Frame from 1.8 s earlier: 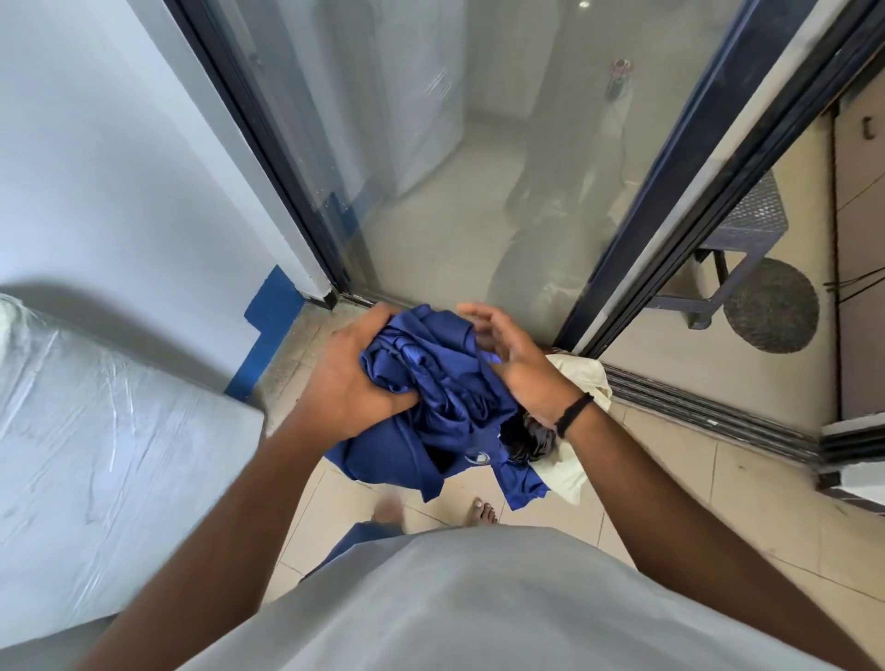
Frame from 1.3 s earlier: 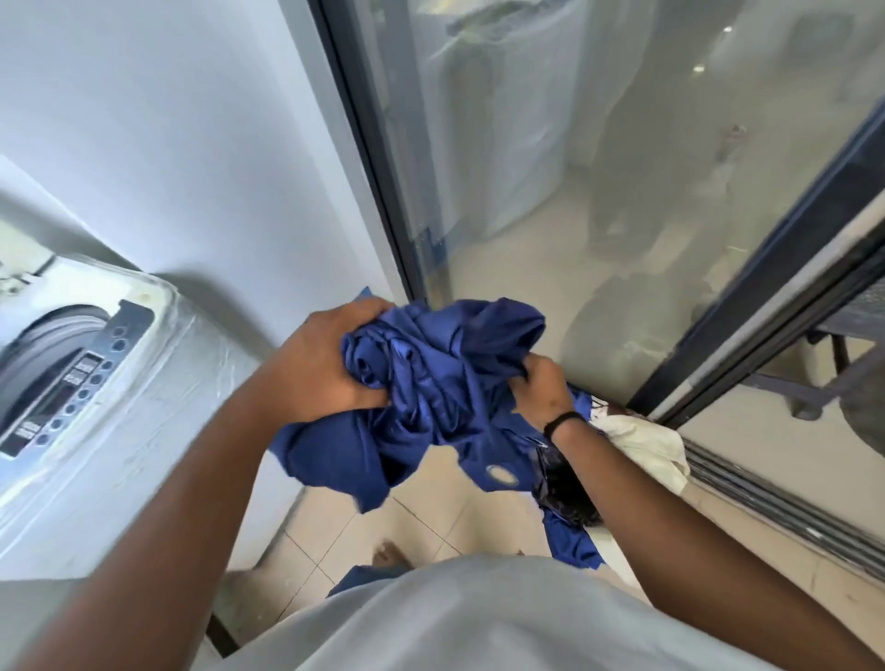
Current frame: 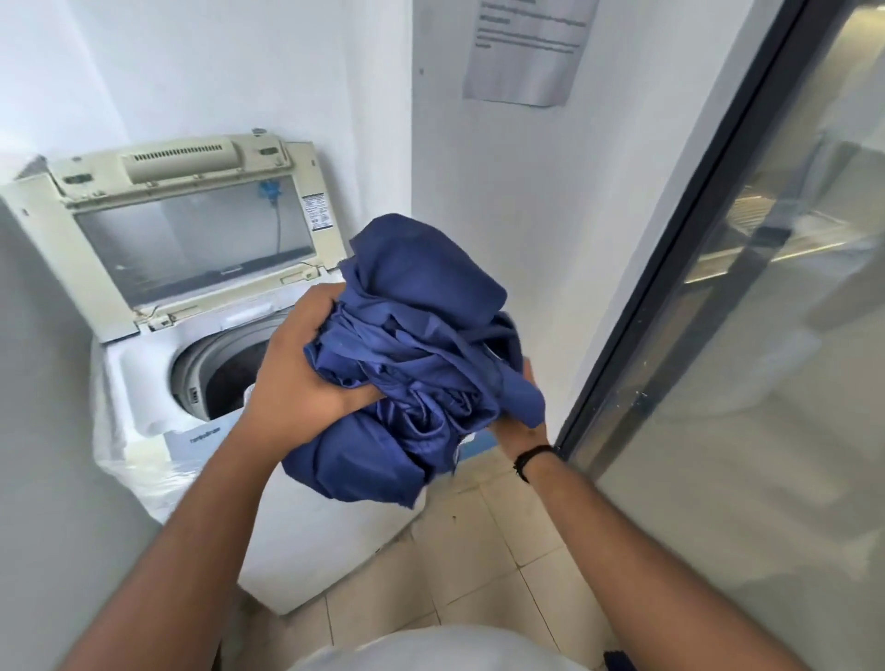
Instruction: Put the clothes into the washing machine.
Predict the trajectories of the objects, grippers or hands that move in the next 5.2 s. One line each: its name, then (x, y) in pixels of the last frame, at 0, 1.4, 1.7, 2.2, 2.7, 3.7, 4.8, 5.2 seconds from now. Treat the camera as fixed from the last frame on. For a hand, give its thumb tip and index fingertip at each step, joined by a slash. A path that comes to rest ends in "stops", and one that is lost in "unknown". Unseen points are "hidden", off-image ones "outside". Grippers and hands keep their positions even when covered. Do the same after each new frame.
navy blue eyelet curtain: (408, 367) (344, 344) (323, 341) (290, 357) (278, 353) (262, 376) (262, 383) (280, 388)
left hand: (395, 374)/(371, 299) (330, 373)/(317, 339) (323, 374)/(310, 339) (308, 412)/(255, 340) (282, 407)/(254, 342) (259, 406)/(258, 367) (254, 390)/(256, 393) (259, 395)/(258, 392)
right hand: (479, 389)/(484, 377) (343, 303)/(338, 308) (341, 385)/(314, 314) (302, 403)/(280, 335) (299, 374)/(274, 333) (281, 385)/(279, 363) (273, 404)/(262, 384) (299, 410)/(283, 404)

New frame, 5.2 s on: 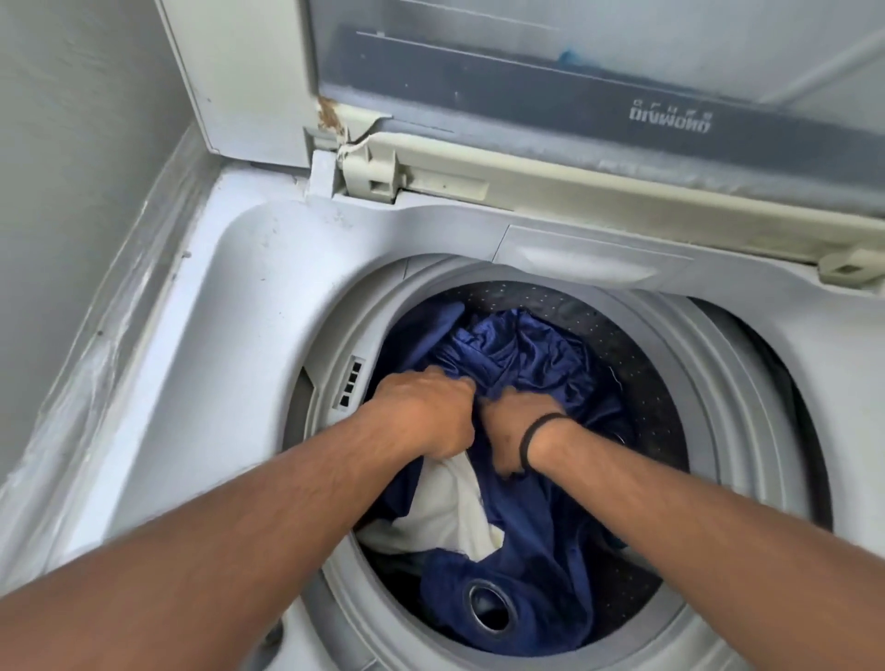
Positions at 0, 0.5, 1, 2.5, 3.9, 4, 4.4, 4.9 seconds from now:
navy blue eyelet curtain: (512, 477) (499, 441) (510, 431) outside hidden hidden hidden hidden
left hand: (464, 425)/(466, 394) (468, 450)/(459, 423) (451, 425)/(489, 404) outside unknown
right hand: (506, 471)/(488, 410) (555, 479)/(539, 469) (514, 546)/(464, 484) unknown

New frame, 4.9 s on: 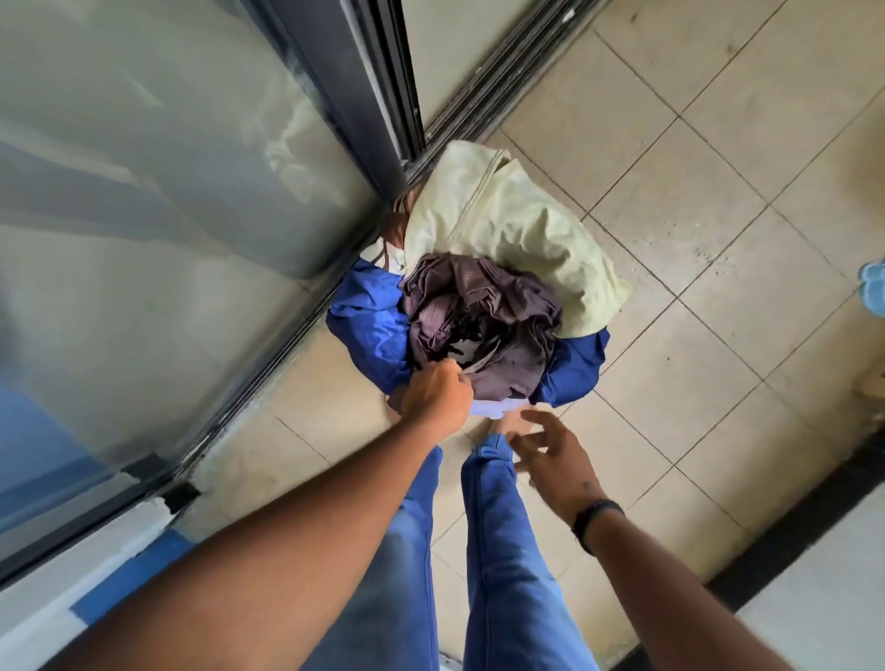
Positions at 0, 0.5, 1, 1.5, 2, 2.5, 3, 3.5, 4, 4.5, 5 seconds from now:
dark brown cloth: (480, 325) (487, 349) (484, 366) (498, 436) (553, 499) (784, 585) hidden outside outside outside hidden
left hand: (453, 374)/(455, 382) (512, 460)/(494, 487) (425, 419)/(415, 443) (378, 488)/(357, 518) (383, 462)/(314, 506) (611, 481)/(559, 367) unknown
right hand: (509, 435)/(515, 420) (528, 377)/(534, 378) (524, 460)/(510, 445) outside/(705, 261) unknown

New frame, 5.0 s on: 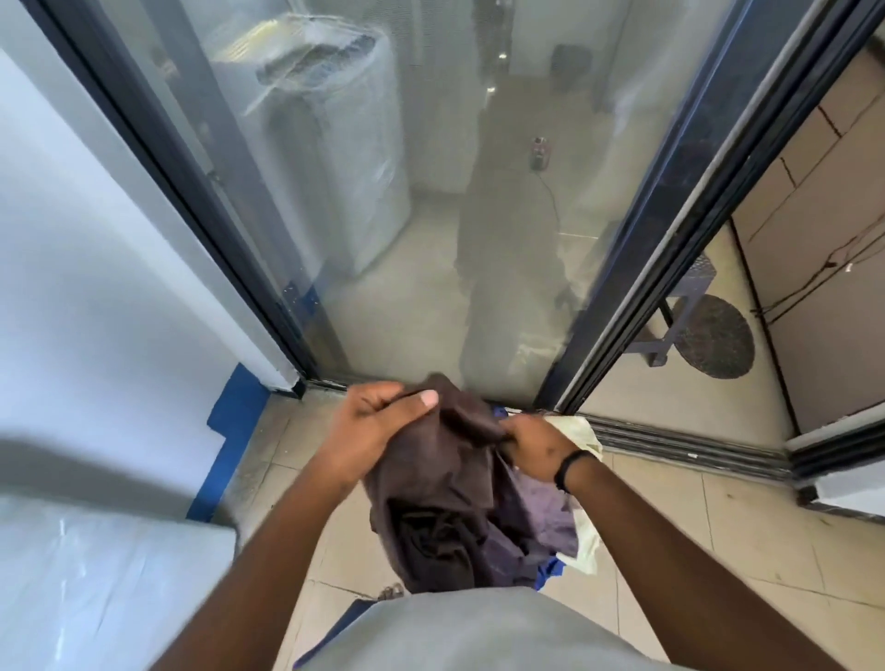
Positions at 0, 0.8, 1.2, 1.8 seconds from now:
dark brown cloth: (454, 498) (460, 492) (466, 479) (413, 421)
left hand: (443, 395)/(418, 422) (436, 360)/(419, 406) (458, 459)/(399, 380) (407, 380)/(363, 341)
right hand: (504, 443)/(502, 459) (499, 499)/(491, 471) (429, 409)/(428, 427) (460, 492)/(444, 481)

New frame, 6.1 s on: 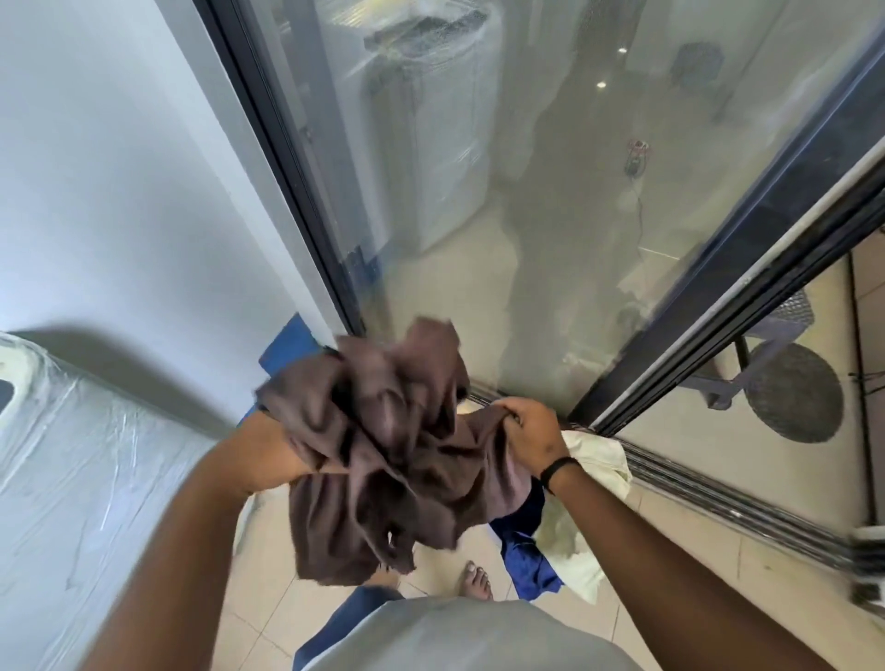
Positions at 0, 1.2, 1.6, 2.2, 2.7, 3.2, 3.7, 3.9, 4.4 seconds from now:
dark brown cloth: (394, 450) (406, 509) (417, 476) (442, 461) (433, 494) (422, 505) (436, 448) (426, 455) (416, 519)
left hand: (351, 432)/(325, 445) (459, 497)/(443, 439) (423, 524)/(349, 379) (403, 434)/(406, 375) (456, 454)/(435, 348) (443, 482)/(419, 347) (382, 483)/(372, 437) (330, 442)/(339, 434) (488, 482)/(443, 339)
right hand: (505, 419)/(482, 416) (447, 522)/(423, 388) (457, 446)/(448, 420) (479, 439)/(462, 406) (470, 502)/(428, 380) (436, 467)/(421, 378) (464, 423)/(456, 363) (497, 416)/(482, 374) (450, 451)/(439, 395)

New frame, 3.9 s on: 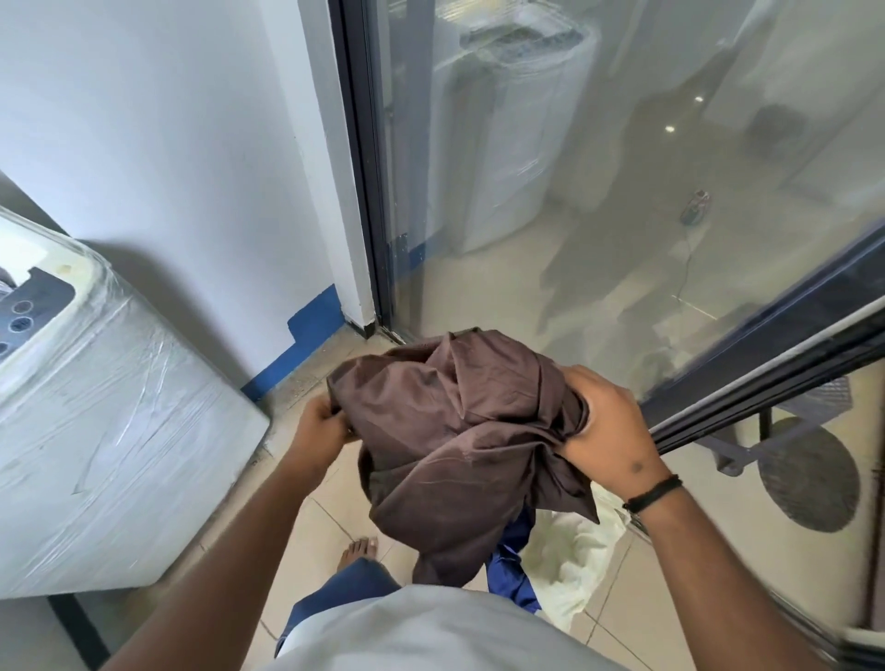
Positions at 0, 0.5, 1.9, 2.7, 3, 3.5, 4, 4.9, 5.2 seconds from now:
dark brown cloth: (456, 443) (441, 500) (438, 461) (426, 455) (454, 449) (450, 486) (448, 459) (457, 475) (475, 448)
left hand: (362, 410)/(374, 404) (520, 481)/(500, 334) (419, 382)/(404, 349) (361, 359)/(379, 359) (485, 390)/(467, 396) (466, 439)/(483, 441) (427, 334)/(419, 355) (471, 375)/(478, 380) (486, 499)/(473, 343)
right hand: (537, 420)/(531, 376) (487, 443)/(485, 387) (450, 446)/(458, 414) (464, 495)/(462, 476) (454, 474)/(456, 451) (493, 450)/(490, 369) (476, 454)/(470, 405) (485, 463)/(477, 413) (510, 410)/(526, 310)

